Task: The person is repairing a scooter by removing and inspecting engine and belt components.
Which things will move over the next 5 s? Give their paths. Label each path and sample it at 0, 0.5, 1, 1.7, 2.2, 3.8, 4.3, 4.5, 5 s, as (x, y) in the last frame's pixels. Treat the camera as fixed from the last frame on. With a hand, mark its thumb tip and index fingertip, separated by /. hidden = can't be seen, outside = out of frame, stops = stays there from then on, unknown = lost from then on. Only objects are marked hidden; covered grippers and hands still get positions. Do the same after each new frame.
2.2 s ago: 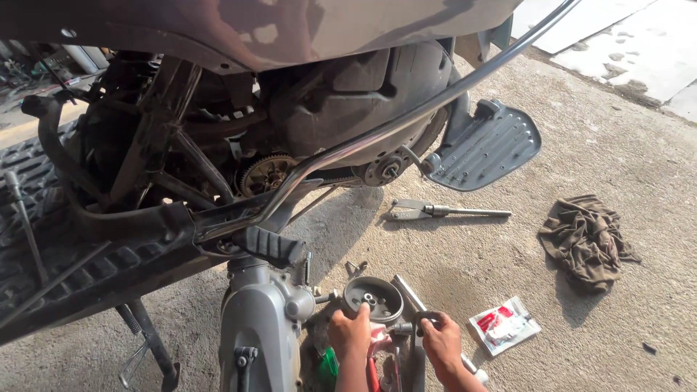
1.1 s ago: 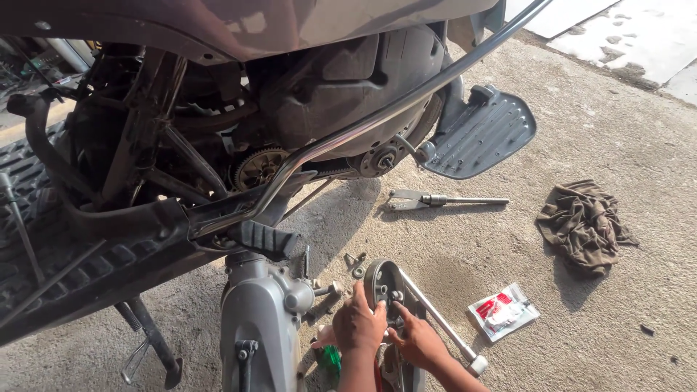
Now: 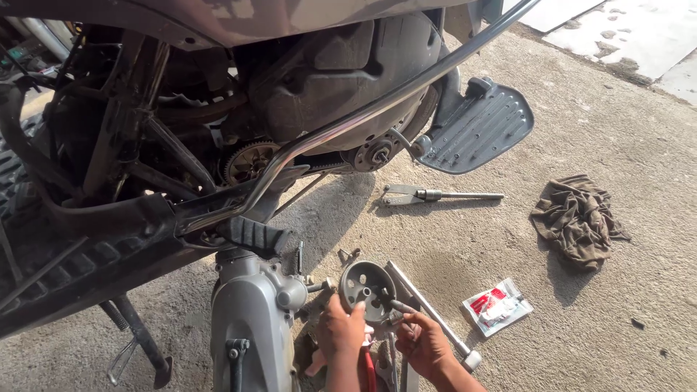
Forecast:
round metal clutch bell with holes: (367, 292) (373, 302) (392, 315) stops
pink cloth rag: (319, 357) (318, 355) (324, 347) (400, 291) (393, 270) hidden hidden hidden hidden
white and red plastic packet: (497, 307) (497, 307) (503, 296) (519, 311) stops
small dark piece of sandpaper: (402, 307) (456, 281) hidden hidden hidden hidden hidden hidden hidden
left hand: (362, 305)/(344, 300) (357, 293)/(351, 307) (358, 283)/(353, 295) (375, 241)/(386, 261) (357, 230)/(378, 250) (336, 165)/(320, 184) (370, 166)/(339, 155) (372, 165)/(340, 155) (377, 178)/(346, 161)
right hand: (407, 315)/(394, 304) (441, 282)/(441, 279) (467, 306)/(458, 302) (393, 312)/(397, 313) (385, 284)/(402, 254) (389, 310)/(384, 307) (414, 305)/(412, 306) (412, 308)/(411, 309) (420, 211)/(417, 204)

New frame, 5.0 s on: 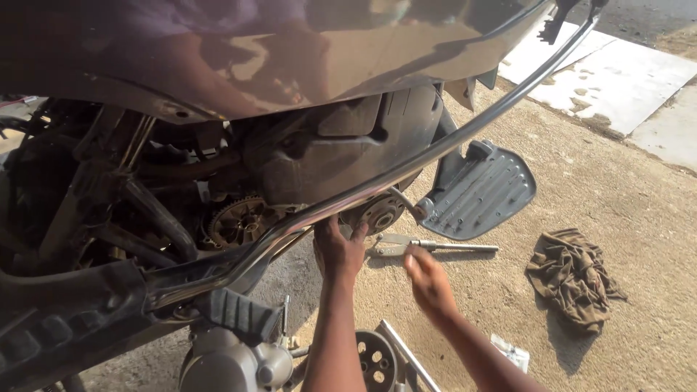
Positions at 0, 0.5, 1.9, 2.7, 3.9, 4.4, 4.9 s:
clutch and driven pulley assembly: (379, 212) (371, 216) (379, 233) (336, 313) (340, 341) (381, 389) outside
left hand: (365, 223)/(331, 203) (367, 220)/(359, 220) (366, 256)/(347, 215) (320, 314)/(306, 290) (294, 355)/(326, 316) unknown
right hand: (408, 259)/(405, 249) (418, 186)/(401, 185) (432, 213)/(416, 205) (344, 337)/(358, 284) (406, 271)/(408, 270) (437, 362)/(434, 366) outside

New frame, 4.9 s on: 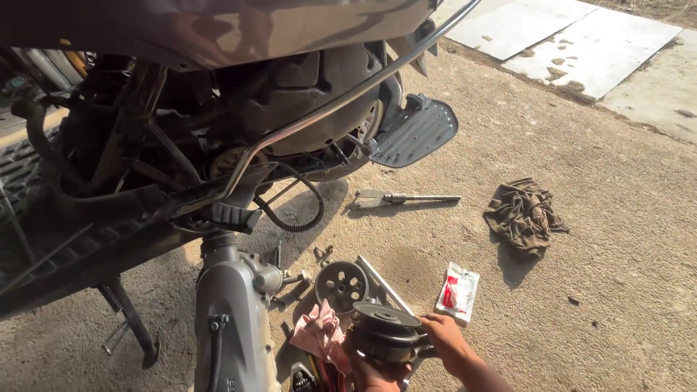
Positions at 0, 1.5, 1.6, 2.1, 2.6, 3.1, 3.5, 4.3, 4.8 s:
clutch and driven pulley assembly: (387, 332) (423, 315) stops
black toothed drive belt: (292, 200) (292, 200) (287, 197) (288, 208) (303, 228) (265, 202) (275, 196) (333, 238) (412, 290)
left hand: (339, 359)/(378, 343) (352, 231)/(336, 242) (318, 218)/(303, 230) (290, 229)/(268, 236) (285, 227)/(280, 219) (265, 208)/(259, 206) (272, 231)/(264, 227) (303, 246)/(307, 247) (325, 261)/(342, 269)
right hand: (419, 319)/(411, 322) (370, 222)/(366, 223) (338, 219)/(340, 218) (307, 210)/(311, 182) (300, 187)/(303, 193) (257, 204)/(253, 201) (279, 185)/(277, 183) (357, 220)/(348, 211) (470, 272)/(473, 269)

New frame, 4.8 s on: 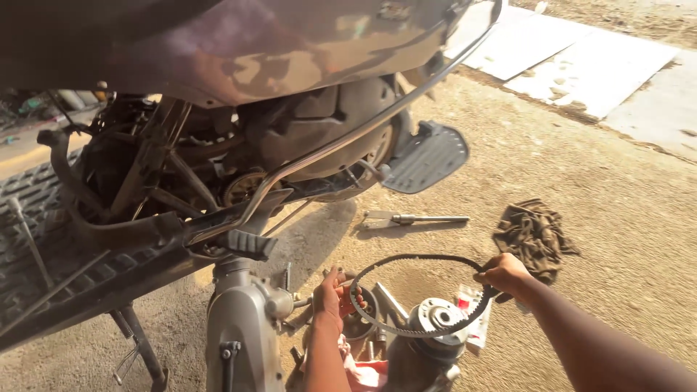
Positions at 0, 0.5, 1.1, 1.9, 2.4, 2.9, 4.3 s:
clutch and driven pulley assembly: (439, 329) (439, 329) (439, 329) (439, 329) (425, 331) (425, 334) (423, 322)
black toothed drive belt: (420, 295) (427, 352) (458, 254) stops
left hand: (336, 268)/(352, 276) (380, 312)/(382, 311) (360, 253)/(358, 244) (369, 306)/(371, 308) (371, 305)/(372, 307) (376, 320)/(380, 317) (382, 335)/(388, 332)
right hand: (474, 278)/(477, 275) (444, 324)/(454, 330) (477, 287)/(480, 307) (444, 342)/(450, 347) (416, 337)/(423, 339) (420, 343)/(423, 338) (408, 332)/(433, 282)

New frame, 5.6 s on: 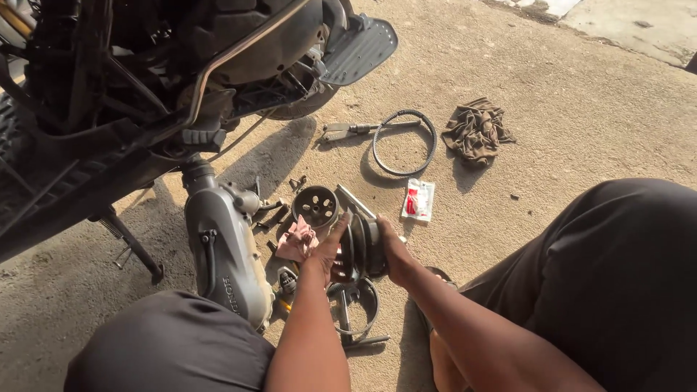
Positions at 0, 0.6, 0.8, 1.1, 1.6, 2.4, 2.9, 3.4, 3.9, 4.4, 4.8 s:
clutch and driven pulley assembly: (362, 247) (361, 234) (358, 232) (357, 231) (358, 228) (367, 225) (313, 185) (321, 168) (334, 164) (331, 185) (343, 194)
left hand: (347, 216)/(344, 225) (333, 209)/(335, 210) (327, 208)/(330, 214) (319, 210)/(331, 212) (334, 206)/(335, 212) (353, 200)/(352, 207) (276, 172)/(307, 161) (287, 134)/(308, 149) (311, 122)/(321, 142) (298, 158)/(334, 164) (315, 166)/(322, 179)
right hand: (384, 218)/(362, 236) (376, 209)/(362, 227) (372, 207)/(365, 227) (375, 209)/(366, 227) (376, 210)/(364, 221) (387, 199)/(364, 217) (316, 164)/(330, 161) (334, 139)/(327, 166) (359, 135)/(331, 154) (348, 159)/(342, 177) (358, 180)/(348, 189)

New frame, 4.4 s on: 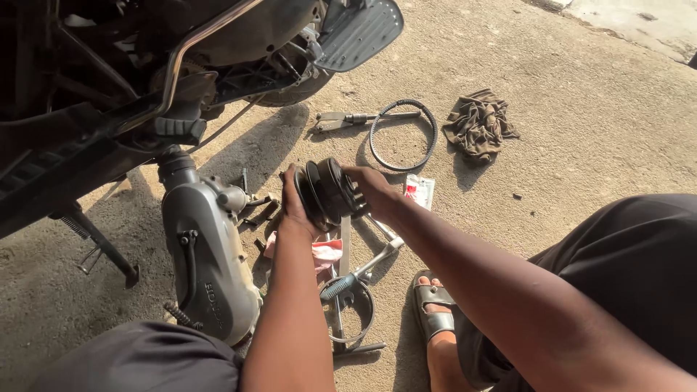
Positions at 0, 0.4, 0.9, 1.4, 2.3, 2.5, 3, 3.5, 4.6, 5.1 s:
clutch and driven pulley assembly: (323, 193) (337, 202) (353, 191) (320, 201) (309, 202) (308, 203) (351, 200) (359, 176) (324, 173) (346, 173)
left hand: (288, 163)/(327, 169) (306, 172)/(315, 184) (329, 161)/(326, 179) (274, 202)/(306, 176) (265, 206)/(295, 176) (263, 207)/(295, 178) (314, 177)/(337, 173) (333, 151)/(324, 163) (276, 197)/(301, 167) (282, 147)/(309, 178)
right hand: (343, 165)/(336, 184) (354, 187)/(342, 196) (373, 178)/(356, 184) (372, 162)/(353, 159) (320, 198)/(318, 177) (322, 196)/(320, 175) (376, 177)/(343, 191) (393, 160)/(360, 159) (348, 139)/(353, 147) (394, 132)/(385, 162)

